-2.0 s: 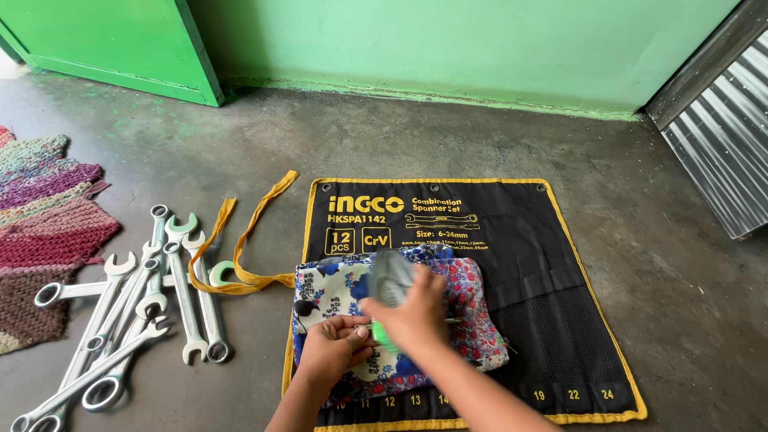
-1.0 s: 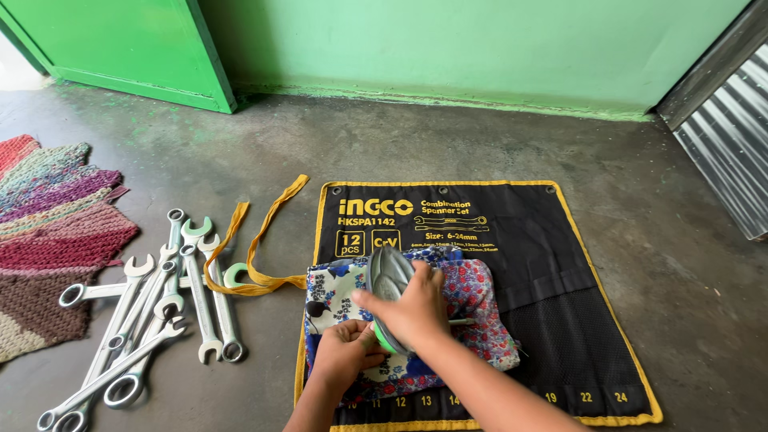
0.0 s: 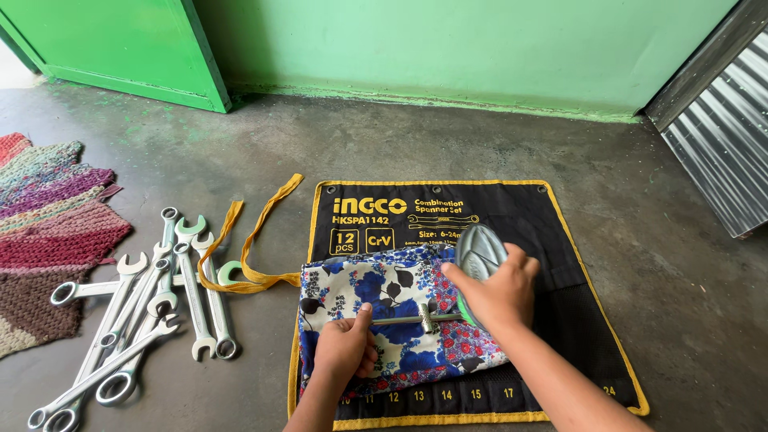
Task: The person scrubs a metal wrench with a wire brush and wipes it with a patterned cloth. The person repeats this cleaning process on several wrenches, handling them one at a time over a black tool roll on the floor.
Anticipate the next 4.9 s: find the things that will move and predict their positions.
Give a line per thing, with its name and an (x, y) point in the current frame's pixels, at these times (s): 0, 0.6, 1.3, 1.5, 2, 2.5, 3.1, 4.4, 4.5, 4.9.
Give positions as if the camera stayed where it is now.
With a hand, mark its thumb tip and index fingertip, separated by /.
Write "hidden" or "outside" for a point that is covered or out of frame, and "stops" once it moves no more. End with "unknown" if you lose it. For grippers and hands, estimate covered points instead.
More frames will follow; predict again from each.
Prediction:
grey scrub brush with green bristles: (480, 266) (480, 296) (479, 278) (429, 274) (400, 283) (538, 242) (549, 266) stops
blue and red floral cloth: (400, 322) (400, 322) (400, 322) (400, 322) (400, 322) (400, 322) (400, 322) (386, 313) (388, 320) (379, 320)
metal T-handle wrench: (410, 319) (421, 317) (415, 320) (410, 324) (402, 347) (407, 329) (410, 338) (399, 317) stops
left hand: (367, 306)/(371, 342) (422, 341)/(411, 307) (404, 328)/(388, 296) (408, 337)/(401, 306) (405, 341)/(391, 303) (405, 338)/(396, 312) (396, 334)/(372, 302) (389, 336)/(385, 321) (386, 337)/(385, 323) (372, 353)/(375, 323)
right hand: (446, 271)/(510, 249) (456, 288)/(503, 270) (448, 277)/(496, 251) (399, 282)/(454, 249) (379, 290)/(429, 246) (506, 257)/(564, 227) (459, 278)/(476, 238) (427, 336)/(404, 300) (451, 310)/(418, 286) (414, 281)/(410, 269)

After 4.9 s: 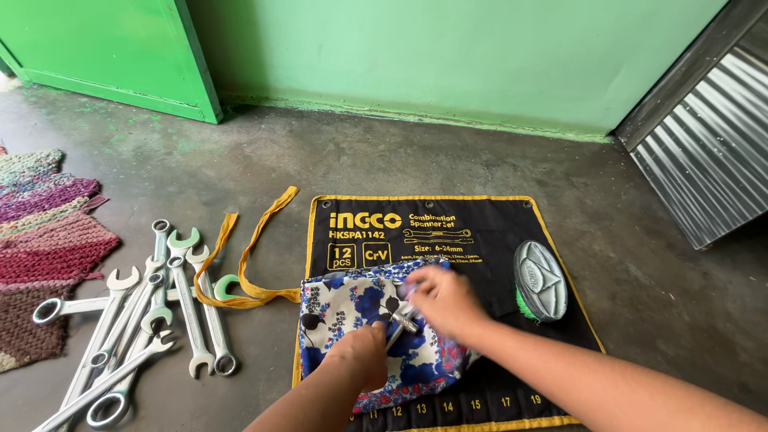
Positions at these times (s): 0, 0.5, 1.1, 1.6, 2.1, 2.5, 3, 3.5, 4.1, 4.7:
blue and red floral cloth: (384, 336) (391, 340) (385, 344) (382, 343) (384, 347) (381, 345) (381, 337) (392, 312) (377, 331) (387, 336)
metal T-handle wrench: (400, 328) (390, 326) hidden hidden hidden hidden (400, 294) (418, 284) (416, 291) (395, 273)
left hand: (372, 369)/(373, 339) (380, 343)/(373, 345) (371, 315)/(347, 333) (384, 305)/(356, 313) (388, 311)/(363, 319) (380, 304)/(353, 312) (391, 293)/(372, 306) (401, 288)/(384, 305) (416, 302)/(403, 311) (375, 240)/(374, 246)
right hand: (414, 296)/(409, 284) (427, 333)/(402, 306) (401, 331)/(391, 317) (411, 307)/(407, 303) (391, 279)/(404, 247) (390, 306)/(390, 307) (420, 284)/(411, 289) (454, 268)/(456, 272) (414, 291)/(410, 300) (407, 312)/(405, 303)

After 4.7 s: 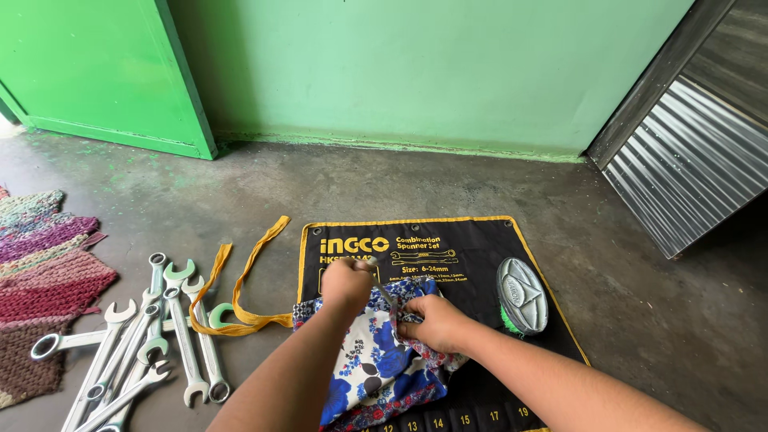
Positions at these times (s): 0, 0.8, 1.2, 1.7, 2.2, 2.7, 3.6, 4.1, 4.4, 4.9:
blue and red floral cloth: (378, 356) (382, 358) (386, 348) (384, 346) (385, 353) (401, 302) (607, 284) stops
metal T-handle wrench: (384, 294) (287, 348) hidden hidden hidden hidden hidden (351, 348) (343, 348) (322, 325)
left hand: (364, 263)/(363, 269) (333, 253)/(299, 286) (337, 332)/(343, 305) (287, 310)/(277, 302) (310, 315)/(286, 309) (326, 281)/(293, 288) (379, 305)/(352, 299) (368, 307)/(361, 302) (334, 302)/(334, 300) (295, 354)/(299, 350)
right hand: (397, 332)/(395, 324) (419, 297)/(435, 282) (417, 290)/(401, 260) (428, 286)/(430, 268) (380, 313)/(392, 308) (424, 258)/(407, 278) (524, 275)/(526, 280) (374, 328)/(386, 300) (341, 312)/(339, 298) (337, 286)/(339, 282)

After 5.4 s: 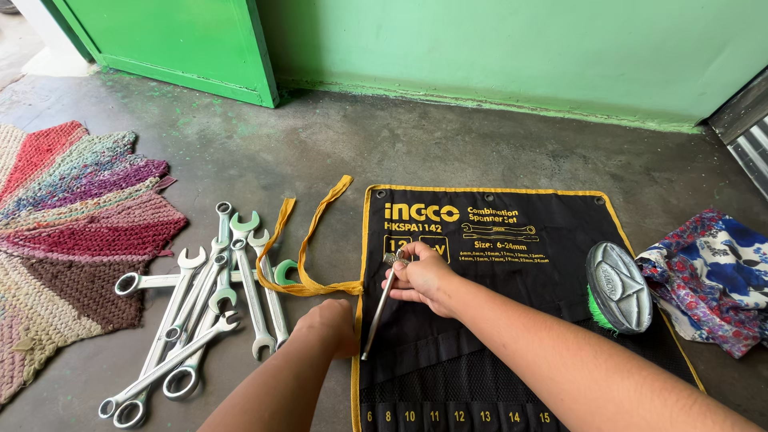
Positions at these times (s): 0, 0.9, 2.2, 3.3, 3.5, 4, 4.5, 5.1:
metal T-handle wrench: (382, 304) (393, 308) (366, 318) (373, 355) (371, 359) (371, 368) stops
left hand: (347, 345)/(340, 330) (360, 383)/(362, 366) (359, 361)/(350, 320) (358, 354)/(352, 315) (358, 350)/(351, 315) (355, 342)/(361, 314) outside/(355, 340) outside/(353, 359)
right hand: (396, 263)/(395, 259) (409, 262)/(415, 260) (363, 299)/(369, 297) (368, 320)/(369, 315) (368, 324)/(366, 320) (400, 334)/(373, 311) outside/(381, 335) outside/(383, 359)

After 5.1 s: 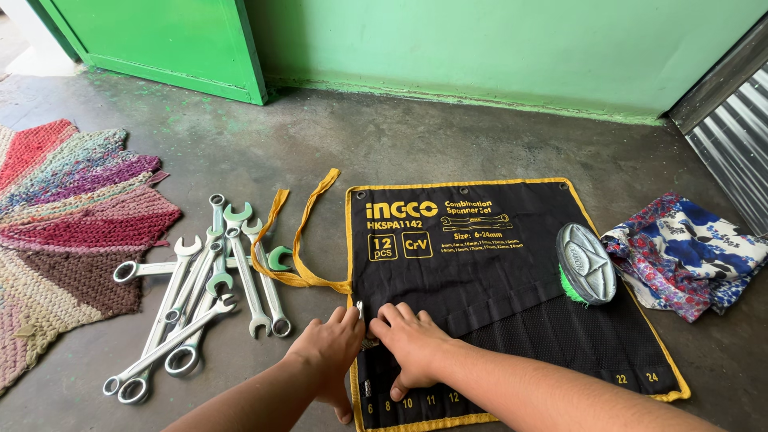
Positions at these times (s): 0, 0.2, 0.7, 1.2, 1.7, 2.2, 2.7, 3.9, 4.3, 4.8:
grey scrub brush with green bristles: (586, 264) (586, 264) (586, 264) (586, 264) (579, 247) (503, 221) (427, 243) (417, 248) (420, 250) (431, 252)
silver combination wrench: (218, 242) (218, 242) (218, 242) (218, 242) (218, 242) (218, 242) (218, 242) (228, 240) (234, 252) (310, 182)
left hand: (341, 425)/(347, 334) (344, 423)/(350, 337) (352, 303)/(349, 274) (421, 274)/(400, 255) (396, 218)/(384, 210) (375, 254)/(367, 231) (250, 269)/(260, 247) (251, 279)/(217, 267) (253, 288)/(246, 301) (255, 182)/(256, 198)
right hand: (399, 403)/(375, 332) (401, 406)/(374, 337) (422, 307)/(415, 255) (529, 297)/(545, 250) (545, 261)/(565, 239) (491, 254)/(492, 210) (408, 287)/(408, 251) (381, 304)/(394, 261) (399, 309)/(402, 270) (432, 300)/(416, 266)

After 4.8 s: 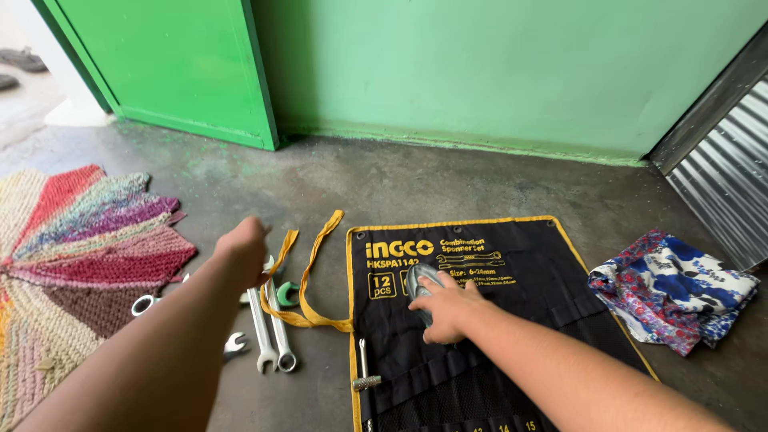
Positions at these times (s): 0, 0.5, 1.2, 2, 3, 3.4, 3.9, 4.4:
grey scrub brush with green bristles: (427, 294) (460, 288) stops
blue and red floral cloth: (672, 289) (672, 289) (672, 289) (676, 284) (569, 286) (498, 309) (491, 308) (535, 221)
silver combination wrench: (312, 223) (403, 144) (449, 263) (470, 265) (473, 296) (436, 285) (437, 282) (405, 241)
left hand: (260, 224)/(260, 239) (410, 188)/(416, 195) (421, 262)/(424, 267) (454, 286)/(450, 276) (456, 310)/(452, 320) (420, 280)/(419, 298) (423, 277)/(405, 290) (386, 238)/(367, 254)
right hand: (429, 341)/(414, 306) (472, 182)/(460, 207) (580, 252)/(573, 258) (598, 305)/(606, 297) (520, 262)/(515, 265) (520, 264)/(531, 251) (507, 290)/(505, 294) (536, 233)/(535, 213)

